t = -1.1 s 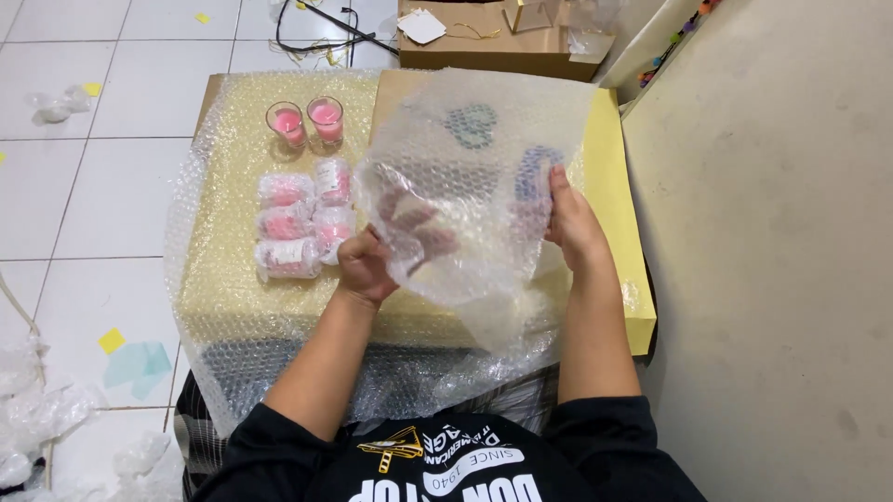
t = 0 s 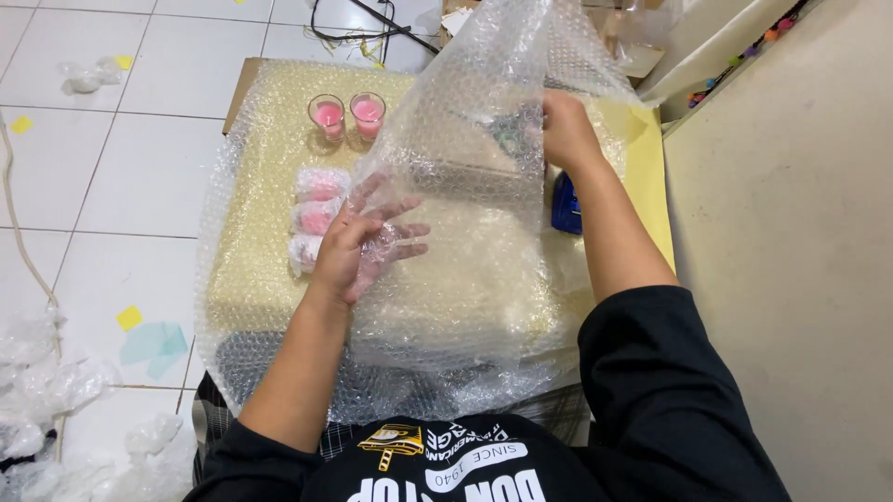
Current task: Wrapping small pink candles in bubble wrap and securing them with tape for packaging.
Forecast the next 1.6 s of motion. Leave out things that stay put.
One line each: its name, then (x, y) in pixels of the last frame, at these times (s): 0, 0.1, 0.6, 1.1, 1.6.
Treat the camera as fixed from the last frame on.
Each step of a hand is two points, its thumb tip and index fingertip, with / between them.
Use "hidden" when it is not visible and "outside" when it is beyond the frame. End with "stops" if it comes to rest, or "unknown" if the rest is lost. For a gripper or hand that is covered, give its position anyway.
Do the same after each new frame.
clear bubble wrap sheet: (460, 195) (465, 195) (466, 192) (471, 199) (483, 216)
scissors with black and green handles: (508, 131) (508, 131) (544, 141) (609, 188) (588, 200)
left hand: (379, 227)/(383, 174) (379, 221)/(379, 173) (391, 207)/(387, 154) (404, 196)/(399, 145) (415, 190)/(412, 138)
right hand: (534, 130)/(521, 106) (518, 135)/(513, 111) (542, 153)/(553, 139) (606, 214)/(606, 194) (552, 226)/(567, 193)

